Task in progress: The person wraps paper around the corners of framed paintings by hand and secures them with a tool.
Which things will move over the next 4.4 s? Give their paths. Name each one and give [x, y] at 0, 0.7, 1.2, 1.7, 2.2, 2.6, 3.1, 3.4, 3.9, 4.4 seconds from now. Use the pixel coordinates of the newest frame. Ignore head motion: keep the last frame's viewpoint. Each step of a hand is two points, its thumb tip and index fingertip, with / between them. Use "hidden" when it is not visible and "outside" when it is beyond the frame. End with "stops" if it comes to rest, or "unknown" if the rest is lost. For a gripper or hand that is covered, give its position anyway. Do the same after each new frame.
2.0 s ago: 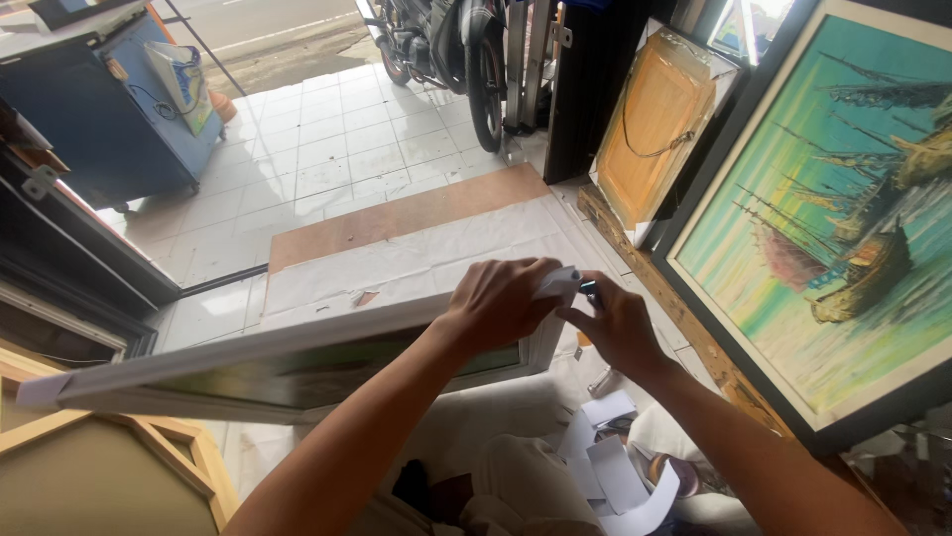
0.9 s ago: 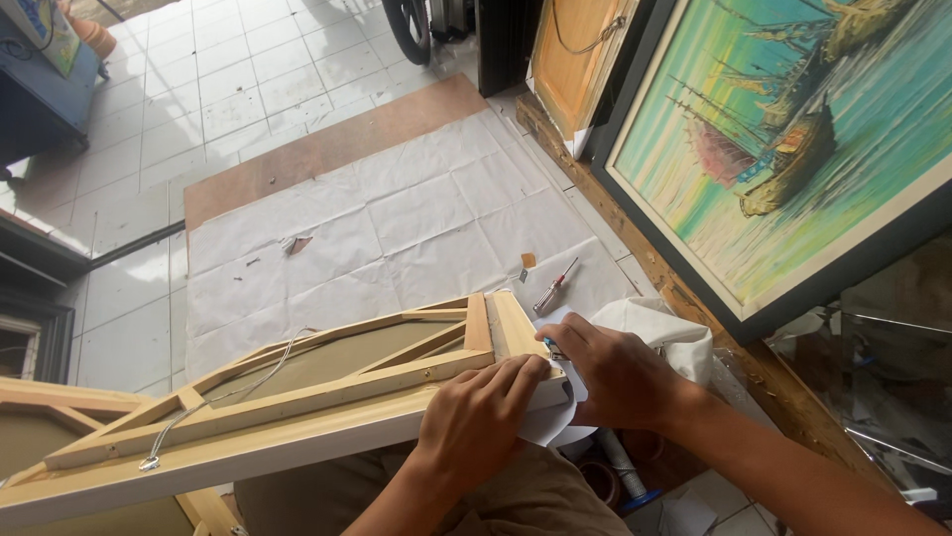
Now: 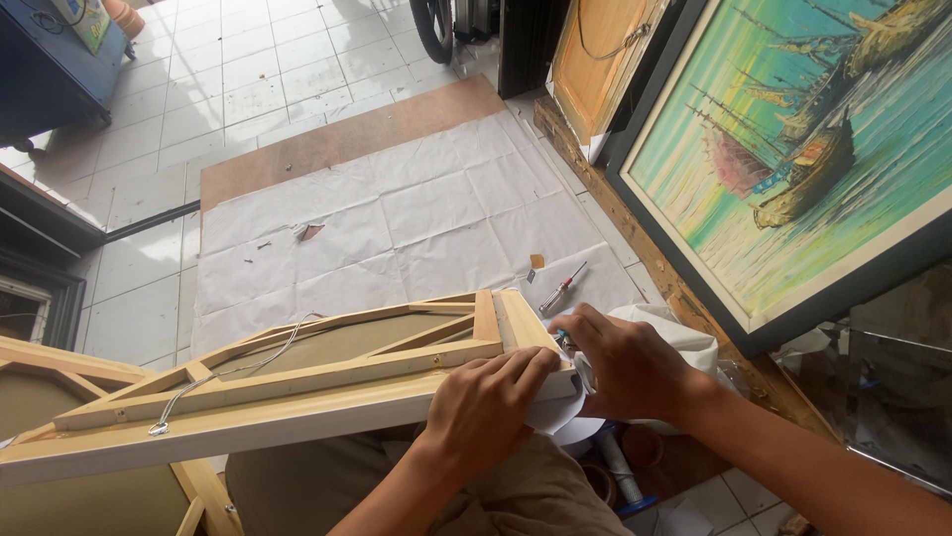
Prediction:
white-framed koala painting: [305, 381] [291, 366] [278, 290] [295, 246] [295, 252] [293, 250] [293, 244] stops
metal stapler: [562, 341] [561, 300] [575, 217] [542, 164] [542, 167] [541, 165] [547, 162] [549, 173] [559, 156] [531, 165]
white paper corner wrap: [556, 399] [552, 354] [520, 202] [497, 129] [496, 139] [502, 132] [501, 125] [497, 110] stops
left hand: [517, 421]/[549, 361] [524, 363]/[542, 337] [509, 210]/[489, 210] [493, 129]/[473, 130] [491, 116]/[479, 125] [498, 107]/[484, 125] [500, 99]/[485, 115] [487, 84]/[476, 90] [494, 89]/[481, 91] [492, 79]/[482, 81]
right hand: [560, 402]/[556, 330] [558, 365]/[544, 306] [537, 187]/[526, 183] [510, 104]/[522, 127] [514, 111]/[525, 132] [520, 92]/[523, 124] [522, 103]/[533, 115] [530, 103]/[528, 114] [519, 103]/[528, 101] [512, 105]/[520, 110]

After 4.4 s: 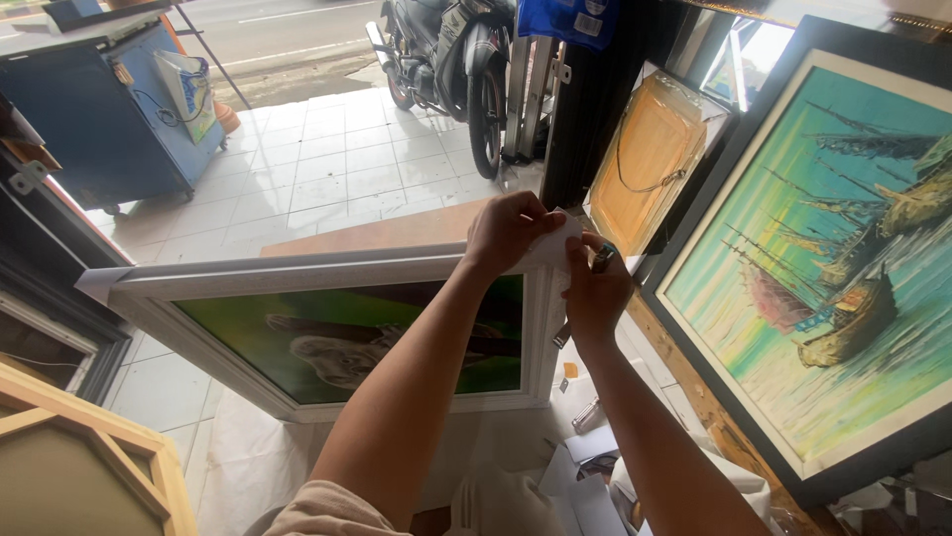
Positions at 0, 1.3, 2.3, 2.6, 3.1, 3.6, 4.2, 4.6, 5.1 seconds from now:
white-framed koala painting: [361, 333] [356, 336] [363, 337] [360, 334] [358, 333] [357, 338] [358, 362] [361, 389] [378, 423]
metal stapler: [586, 290] [599, 280] [590, 291] [592, 282] [605, 296] [595, 253] [594, 265] [598, 311] [593, 397]
white paper corner wrap: [558, 241] [556, 246] [559, 243] [557, 244] [559, 245] [555, 251] [570, 285] [585, 362] [603, 424]
left hand: [558, 218]/[548, 218] [556, 227]/[544, 235] [561, 216]/[545, 225] [557, 217]/[544, 226] [557, 226]/[545, 232] [557, 232]/[543, 237] [560, 303]/[555, 267] [576, 384]/[558, 342] [603, 440]/[565, 405]
right hand: [573, 240]/[579, 243] [573, 222]/[589, 237] [570, 254]/[581, 253] [582, 240]/[582, 260] [585, 234]/[586, 242] [555, 263]/[557, 231] [567, 301]/[571, 270] [604, 320]/[580, 298] [600, 450]/[569, 382]

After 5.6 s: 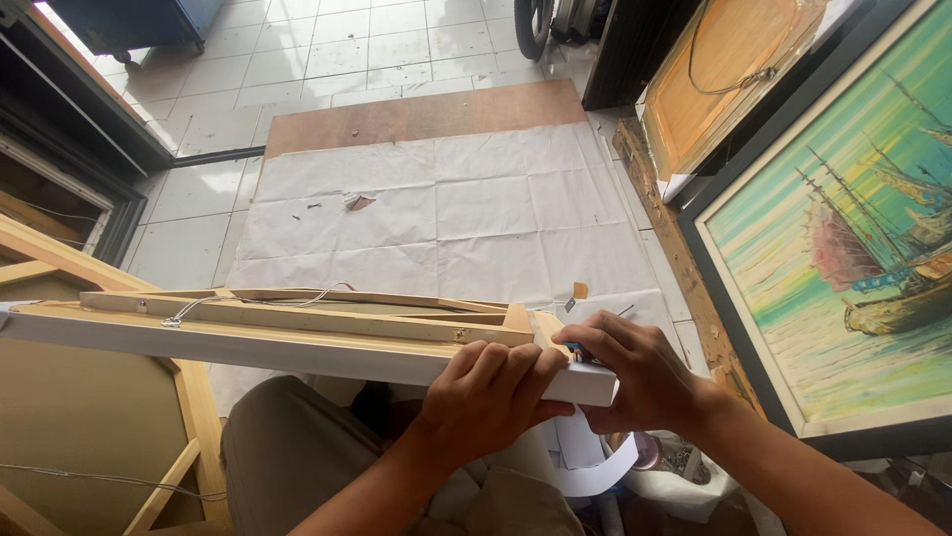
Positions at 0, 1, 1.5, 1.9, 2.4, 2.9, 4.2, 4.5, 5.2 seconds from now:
white-framed koala painting: [327, 337] [320, 327] [320, 323] [317, 318] [307, 289] [325, 249] [434, 128] [386, 145] [352, 165]
metal stapler: [577, 354] [568, 338] [564, 335] [564, 331] [583, 258] [496, 164] [726, 48] [639, 75] outside
white paper corner wrap: [586, 384] [582, 367] [584, 360] [584, 353] [581, 302] hidden [684, 246] [519, 274] [479, 280]
left hand: [580, 408]/[549, 355] [577, 390]/[540, 343] [570, 383]/[548, 316] [571, 378]/[562, 299] [566, 326]/[551, 240] [344, 212]/[313, 123] outside outside outside
right hand: [575, 397]/[560, 342] [571, 391]/[543, 319] [568, 385]/[532, 316] [566, 383]/[539, 316] [565, 315]/[558, 233] [503, 181]/[481, 133] [668, 50]/[702, 12] [604, 69]/[622, 71] outside

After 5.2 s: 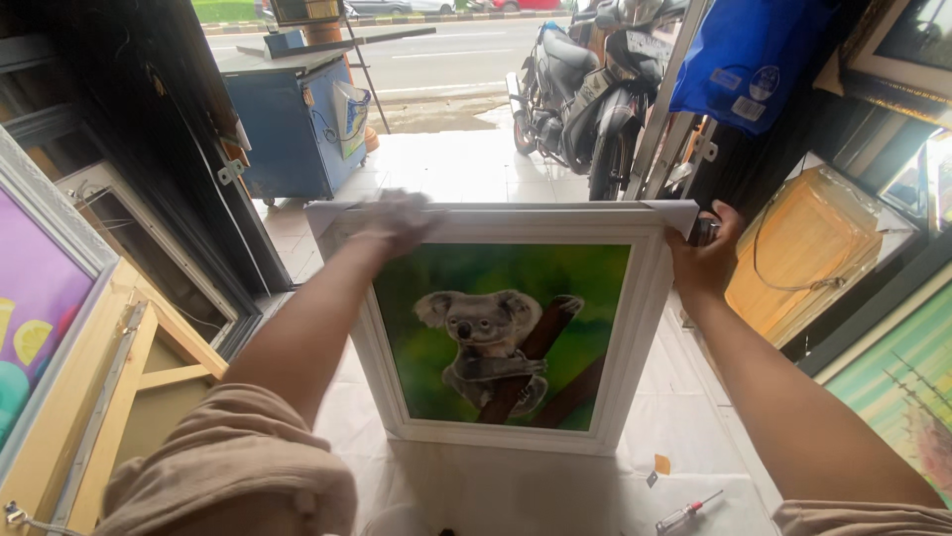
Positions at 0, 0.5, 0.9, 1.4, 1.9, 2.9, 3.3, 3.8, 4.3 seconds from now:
white-framed koala painting: [501, 331] [498, 329] [500, 332] [513, 323] [513, 100] outside outside outside [393, 6]
metal stapler: [702, 235] [711, 226] [702, 275] [702, 269] [792, 24] outside outside outside outside
white paper corner wrap: [604, 445] [602, 444] [596, 449] [624, 445] [740, 229] hidden hidden [476, 0] [451, 9]
left hand: [449, 215]/[430, 210] [326, 205]/[314, 199] [325, 201]/[330, 224] [320, 179]/[324, 206] outside outside outside outside outside/[269, 7]
right hand: [668, 229]/[714, 207] [692, 206]/[698, 203] [700, 207]/[696, 233] [727, 176]/[714, 202] outside outside outside outside outside

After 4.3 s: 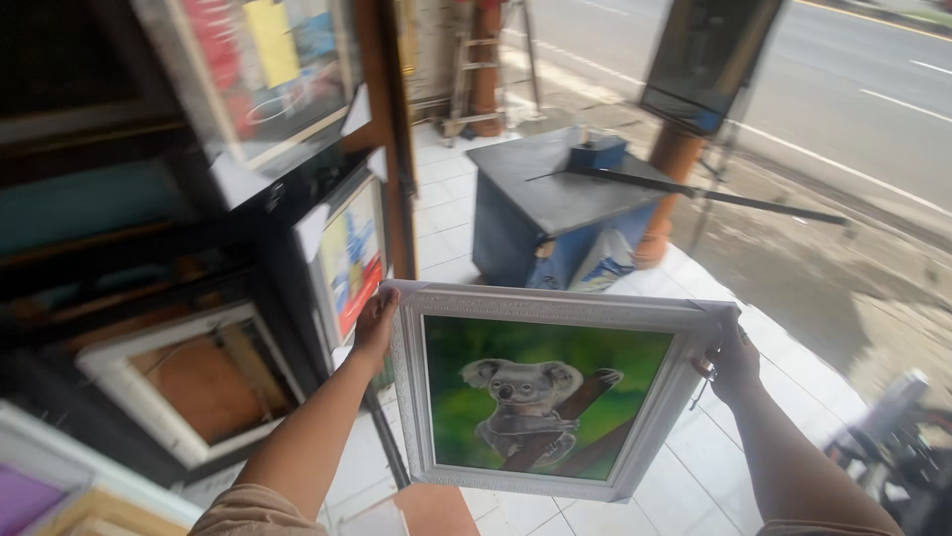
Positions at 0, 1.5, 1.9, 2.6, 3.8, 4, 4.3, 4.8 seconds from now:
white-framed koala painting: [541, 396] outside outside outside outside outside outside outside
metal stapler: [705, 378] outside outside hidden hidden hidden hidden outside
white paper corner wrap: [620, 496] outside outside outside outside outside outside hidden
right hand: [719, 305]/[725, 322] outside unknown

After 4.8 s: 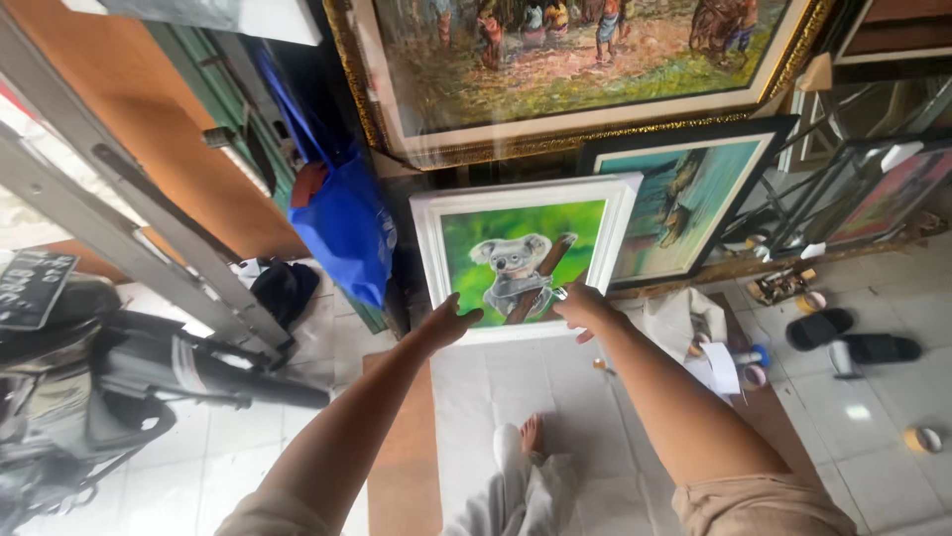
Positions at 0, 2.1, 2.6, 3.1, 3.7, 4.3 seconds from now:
metal stapler: [562, 295] hidden hidden hidden hidden outside
right hand: [553, 304]/[570, 288] outside outside outside outside outside

